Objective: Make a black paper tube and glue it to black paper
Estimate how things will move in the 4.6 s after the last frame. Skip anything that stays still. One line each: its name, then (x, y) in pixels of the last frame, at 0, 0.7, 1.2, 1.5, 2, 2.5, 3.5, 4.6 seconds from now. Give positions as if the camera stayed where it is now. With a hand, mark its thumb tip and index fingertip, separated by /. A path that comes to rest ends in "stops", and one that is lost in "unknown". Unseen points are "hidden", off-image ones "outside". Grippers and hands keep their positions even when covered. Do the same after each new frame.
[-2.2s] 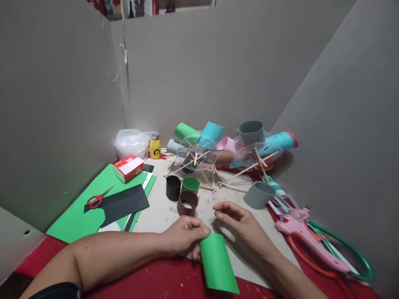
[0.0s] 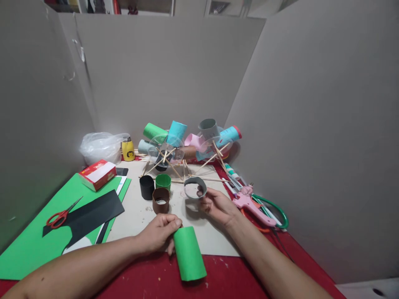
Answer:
bright green paper tube: (190, 253) (189, 251) (189, 253) (188, 245) (188, 255) (190, 252) (188, 252) (203, 258)
left hand: (183, 220)/(180, 237) (182, 217)/(179, 235) (182, 218)/(179, 235) (180, 213)/(178, 230) (179, 219)/(180, 229) (179, 223)/(181, 231) (180, 230)/(181, 234) (186, 235)/(179, 236)

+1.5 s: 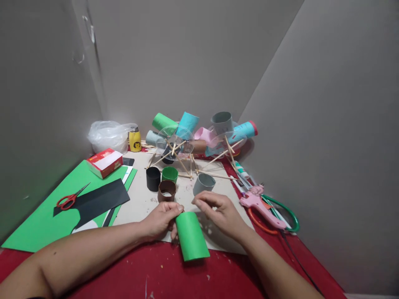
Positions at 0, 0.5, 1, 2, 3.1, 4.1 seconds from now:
bright green paper tube: (191, 237) (191, 247) (193, 244) (191, 244) (207, 251) (212, 260)
left hand: (185, 206)/(182, 222) (185, 211)/(184, 221) (185, 215)/(185, 223) (186, 223)/(185, 226) (190, 227)/(183, 228) (189, 238)/(183, 247)
right hand: (196, 200)/(196, 209) (186, 219)/(196, 230) (190, 213)/(196, 223) (188, 222)/(194, 227) (196, 217)/(199, 223) (197, 226)/(203, 229)

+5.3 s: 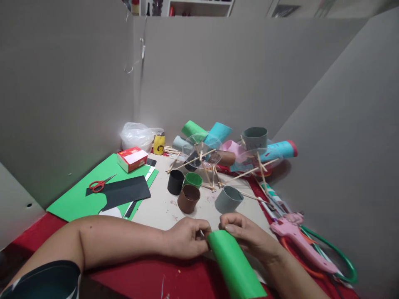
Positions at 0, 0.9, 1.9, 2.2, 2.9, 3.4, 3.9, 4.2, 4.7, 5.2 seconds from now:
bright green paper tube: (236, 265) (236, 270) (230, 250) (227, 261) (229, 266) (228, 262) (224, 260) (225, 264) stops
left hand: (211, 246)/(208, 245) (214, 235)/(207, 233) (217, 219)/(212, 232) (222, 230)/(212, 238) (223, 230)/(214, 239) (220, 224)/(211, 234) (216, 222)/(208, 231) (216, 224)/(209, 234) (219, 225)/(210, 237) (218, 226)/(210, 238)
right hand: (226, 226)/(228, 234) (223, 229)/(225, 238) (219, 216)/(224, 226) (222, 227)/(224, 237) (223, 232)/(221, 236) (223, 229)/(222, 235) (219, 227)/(220, 233) (220, 229)/(221, 235) (218, 230)/(220, 236) (217, 229)/(218, 234)

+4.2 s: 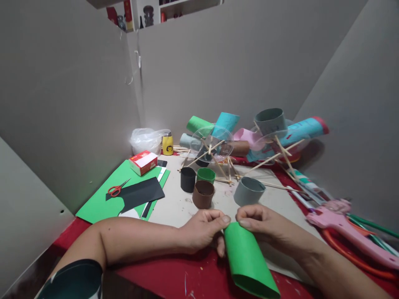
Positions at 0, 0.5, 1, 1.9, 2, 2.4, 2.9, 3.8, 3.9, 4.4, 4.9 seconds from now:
bright green paper tube: (249, 260) (248, 259) (249, 261) (246, 262) (246, 262) (247, 266) (247, 265) (250, 255) (249, 255) (239, 231) (231, 211)
left hand: (232, 217)/(228, 230) (236, 218)/(230, 233) (234, 220)/(230, 234) (236, 228)/(234, 239) (236, 228)/(234, 239) (239, 226)/(234, 237) (242, 224)/(233, 236) (238, 218)/(231, 228) (238, 219)/(231, 230) (229, 212)/(226, 215) (216, 209)/(219, 213)
right hand: (239, 223)/(242, 231) (236, 225)/(241, 232) (235, 224)/(239, 230) (243, 234)/(238, 231) (244, 235)/(239, 231) (246, 241)/(241, 236) (243, 237)/(239, 235) (245, 220)/(243, 227) (244, 220)/(242, 228) (243, 206)/(239, 205) (248, 230)/(242, 213)

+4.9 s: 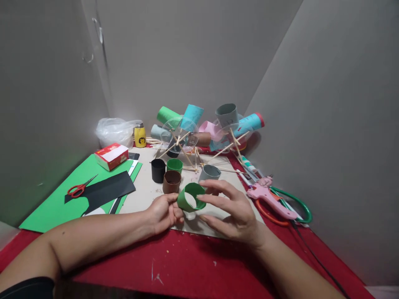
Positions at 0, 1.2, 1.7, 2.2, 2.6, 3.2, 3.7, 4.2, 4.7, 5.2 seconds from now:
bright green paper tube: (191, 198) (199, 192) (204, 182) (204, 184) (205, 183) (200, 202) (197, 184) (199, 179) stops
gray paper tube: (209, 174) (209, 174) (209, 174) (209, 174) (209, 174) (209, 174) (223, 159) (208, 175) (187, 236) (197, 225)
left hand: (181, 197)/(183, 201) (190, 198)/(186, 202) (194, 208)/(194, 209) (192, 210)/(184, 182) (201, 229)/(197, 194) (190, 208)/(191, 216) (197, 193)/(194, 199) (194, 188)/(193, 194) (199, 211)/(188, 211) (205, 209)/(187, 215)
right hand: (203, 212)/(198, 199) (209, 189)/(210, 194) (217, 179)/(217, 184) (219, 175)/(218, 175) (212, 176)/(208, 175) (216, 175)/(214, 170) (236, 164)/(230, 169) (244, 196)/(241, 208) (217, 234)/(211, 233) (202, 216)/(200, 217)

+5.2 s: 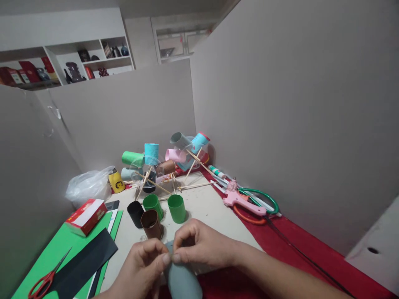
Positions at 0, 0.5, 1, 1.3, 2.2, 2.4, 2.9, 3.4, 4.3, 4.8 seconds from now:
gray paper tube: (183, 274) (171, 282) (167, 276) (164, 280) (162, 288) (162, 287) (165, 298) (167, 296) (166, 289) (164, 288)
left hand: (174, 254)/(167, 267) (168, 257)/(168, 274) (169, 260)/(169, 265) (169, 261)/(167, 273) (164, 262)/(165, 274) (168, 265)/(167, 279) (166, 268)/(166, 283) (163, 272)/(170, 286) (155, 275)/(172, 281) (155, 277)/(171, 284)
right hand: (172, 264)/(176, 265) (170, 254)/(176, 266) (172, 255)/(178, 263) (170, 261)/(176, 269) (173, 262)/(177, 266) (171, 264)/(179, 270) (172, 268)/(177, 270) (176, 266)/(183, 268) (183, 260)/(192, 265) (183, 265)/(190, 266)

